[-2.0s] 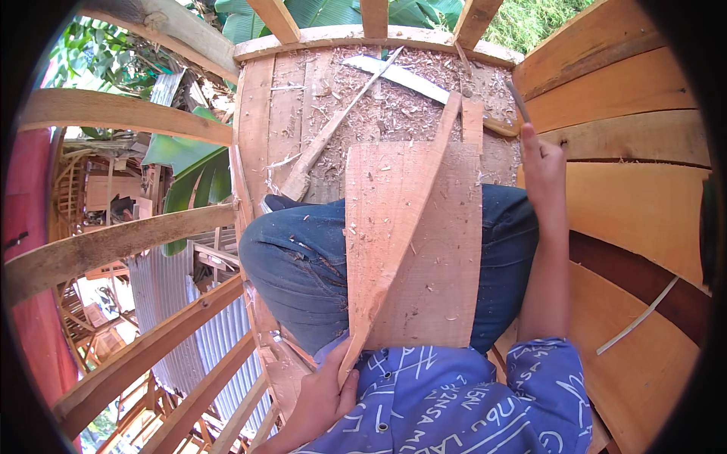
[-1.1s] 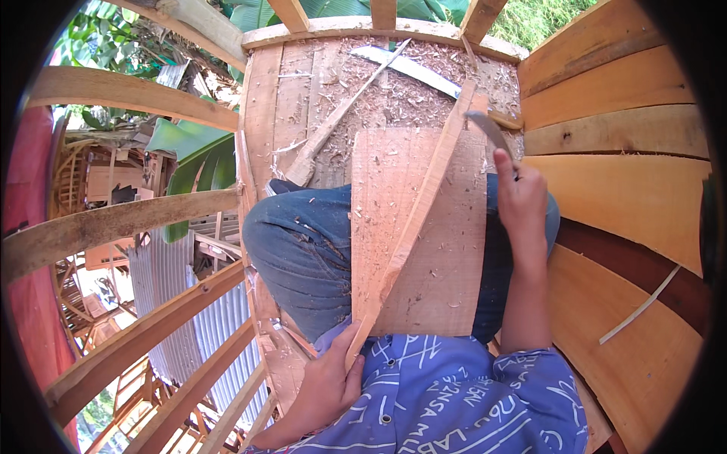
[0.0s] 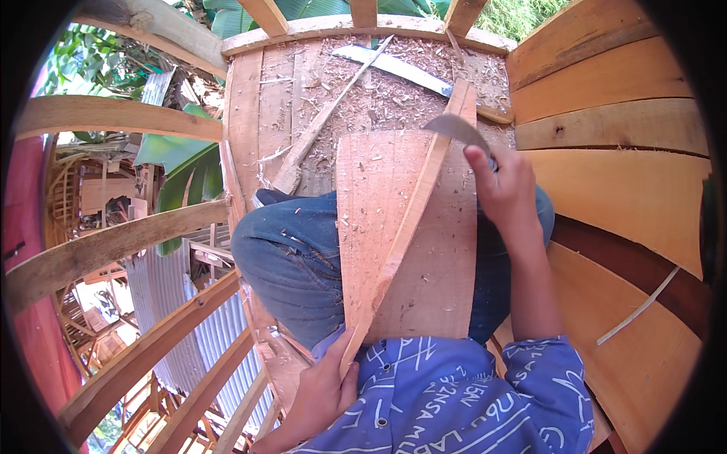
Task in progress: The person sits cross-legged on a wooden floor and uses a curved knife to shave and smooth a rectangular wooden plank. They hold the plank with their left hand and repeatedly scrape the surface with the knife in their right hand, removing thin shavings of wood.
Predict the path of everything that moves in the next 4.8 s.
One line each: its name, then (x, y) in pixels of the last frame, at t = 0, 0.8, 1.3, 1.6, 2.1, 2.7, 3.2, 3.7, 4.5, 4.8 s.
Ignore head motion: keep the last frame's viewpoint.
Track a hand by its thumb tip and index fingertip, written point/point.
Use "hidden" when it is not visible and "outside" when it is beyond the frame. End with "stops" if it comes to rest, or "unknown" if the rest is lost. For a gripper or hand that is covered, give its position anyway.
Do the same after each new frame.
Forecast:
long light wooden plank: (409, 225) (353, 248) (373, 239) (375, 239) (375, 236) (374, 235) stops
curved knife: (474, 140) (437, 222) (427, 275) (478, 226) (423, 271) (431, 262) (416, 276) (530, 202) (560, 212) (441, 251)
left hand: (356, 368)/(348, 330) (330, 368)/(329, 323) (335, 362)/(339, 315) stops
right hand: (455, 154)/(484, 175) (436, 241)/(464, 249) (426, 286)/(471, 295) (463, 251)/(501, 268) (418, 287)/(469, 284) (420, 278)/(475, 275) (446, 323)/(435, 315) (523, 253)/(511, 246) (556, 260)/(543, 252) (490, 277)/(479, 271)

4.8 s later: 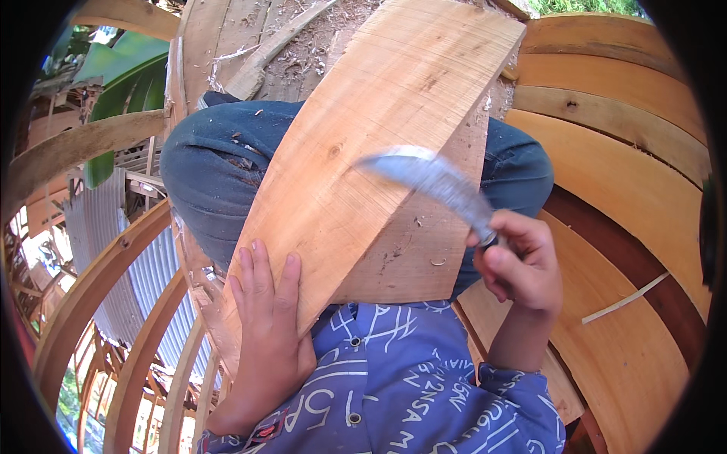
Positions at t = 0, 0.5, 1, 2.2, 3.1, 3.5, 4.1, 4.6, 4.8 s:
curved knife: (450, 191) (440, 188) (437, 205) (469, 154) (600, 94) (529, 85) (581, 92) (431, 215) (439, 202)
left hand: (291, 326)/(294, 255) (291, 326)/(290, 257) (290, 326)/(284, 258) (291, 328)/(284, 258) (292, 327)/(281, 259) (292, 327)/(281, 260) (289, 326)/(278, 257) (298, 325)/(281, 248) (299, 327)/(281, 247)
right hand: (510, 234)/(494, 224) (493, 240)/(476, 231) (502, 251)/(482, 245) (533, 189)/(511, 185) (606, 126)/(589, 118) (559, 141)/(535, 142) (581, 153)/(576, 136) (455, 242)/(477, 229) (460, 222)/(486, 226)

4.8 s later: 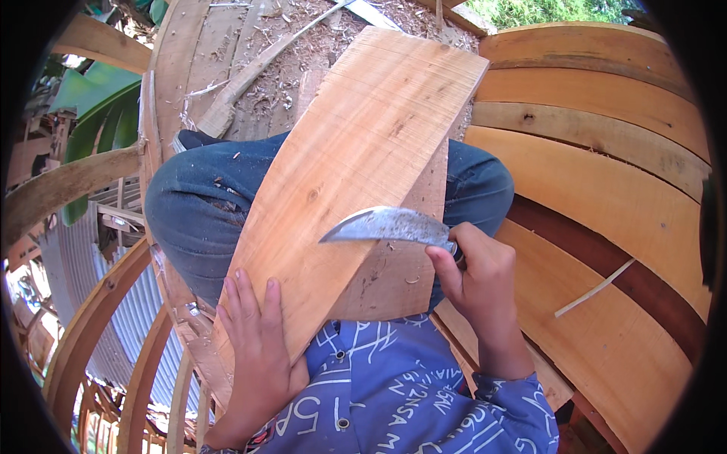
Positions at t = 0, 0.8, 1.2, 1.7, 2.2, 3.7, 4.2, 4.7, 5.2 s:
long light wooden plank: (338, 193) (340, 190) (340, 193) (339, 192) (339, 190) (243, 151) (232, 169) (151, 142) outside
curved knife: (409, 227) (444, 169) (413, 223) (517, 121) (471, 133) (414, 173) (401, 186) (430, 207) (517, 206)
left hand: (293, 352)/(270, 281) (302, 350)/(272, 279) (298, 353)/(270, 280) (298, 351)/(269, 279) (301, 351)/(273, 278) (214, 340)/(193, 281) (226, 332)/(204, 290) (180, 306)/(151, 219) (421, 104)/(383, 51)
right hand: (430, 244)/(454, 244) (457, 184)/(487, 204) (425, 232)/(463, 235) (511, 144)/(519, 177) (473, 152)/(503, 177) (414, 200)/(427, 216) (402, 214)/(414, 229) (412, 224)/(417, 249) (511, 219)/(483, 214)

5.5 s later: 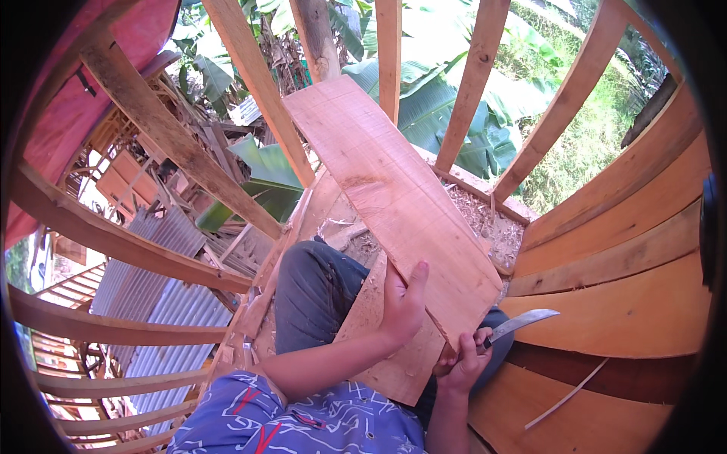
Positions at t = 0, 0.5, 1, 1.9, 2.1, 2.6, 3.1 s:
long light wooden plank: (398, 204) (364, 282) (365, 302) (361, 282) (349, 264) stops
curved knife: (507, 327) (560, 298) (515, 276) (413, 292) (365, 303) (341, 298) (353, 288)
left hand: (423, 262)/(413, 243) (427, 369)/(428, 329) (339, 386)/(358, 333) (288, 326)/(288, 316) (293, 325)/(289, 314) (301, 336)/(294, 323) (302, 335)/(295, 327)
right hand: (469, 335)/(480, 341) (534, 330)/(537, 322) (491, 306)/(498, 302) (413, 310)/(410, 327) (370, 318)/(382, 329) (345, 311)/(370, 321) (353, 296)/(386, 305)

